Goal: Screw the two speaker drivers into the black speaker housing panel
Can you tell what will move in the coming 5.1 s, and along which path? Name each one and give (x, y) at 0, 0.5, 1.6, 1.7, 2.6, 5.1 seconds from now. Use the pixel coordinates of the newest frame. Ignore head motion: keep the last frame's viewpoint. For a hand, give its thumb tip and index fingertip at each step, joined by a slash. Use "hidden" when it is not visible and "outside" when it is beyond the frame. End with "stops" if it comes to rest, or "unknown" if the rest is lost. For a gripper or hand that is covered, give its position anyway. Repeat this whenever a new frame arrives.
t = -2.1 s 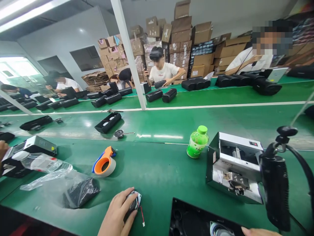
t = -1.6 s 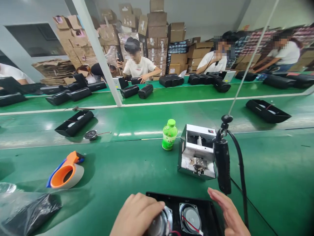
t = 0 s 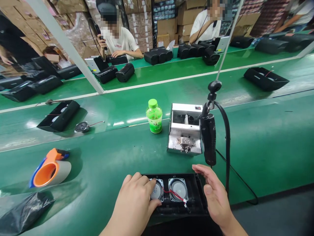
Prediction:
black electric screwdriver: (208, 138) (208, 138) (213, 138) (216, 140) (232, 125) hidden
left hand: (155, 199)/(155, 184) (149, 201)/(156, 187) (154, 200)/(156, 189) (154, 201)/(156, 189) (179, 208)/(173, 184) (189, 195)/(184, 201)
right hand: (206, 185)/(197, 168) (207, 185)/(197, 168) (208, 143)/(210, 130) (214, 143)/(211, 134) (305, 143)/(204, 121) unknown

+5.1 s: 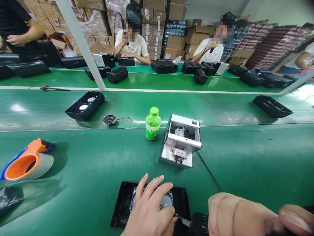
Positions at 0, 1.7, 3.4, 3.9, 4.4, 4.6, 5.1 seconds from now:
black electric screwdriver: hidden (219, 191) (234, 198) (218, 147) (241, 234) outside outside
left hand: (175, 209)/(170, 215) (165, 215)/(168, 196) (170, 216)/(168, 197) (168, 218)/(168, 196) (165, 212)/(168, 196) stops

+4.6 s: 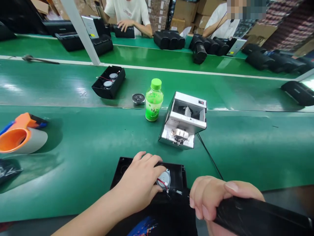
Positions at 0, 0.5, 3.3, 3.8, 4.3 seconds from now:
black electric screwdriver: (248, 215) (242, 215) hidden hidden (187, 170)
left hand: (162, 187)/(165, 174) (163, 188)/(164, 173) (160, 196)/(159, 198) stops
right hand: (254, 201)/(236, 193) (233, 202)/(227, 192) unknown

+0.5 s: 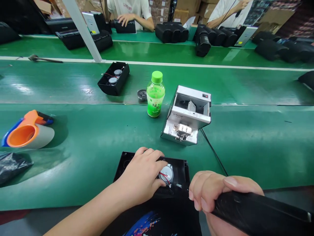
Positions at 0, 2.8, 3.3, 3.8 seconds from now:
black electric screwdriver: (248, 211) hidden hidden (188, 163)
left hand: (165, 182)/(167, 168) (162, 190)/(161, 193) stops

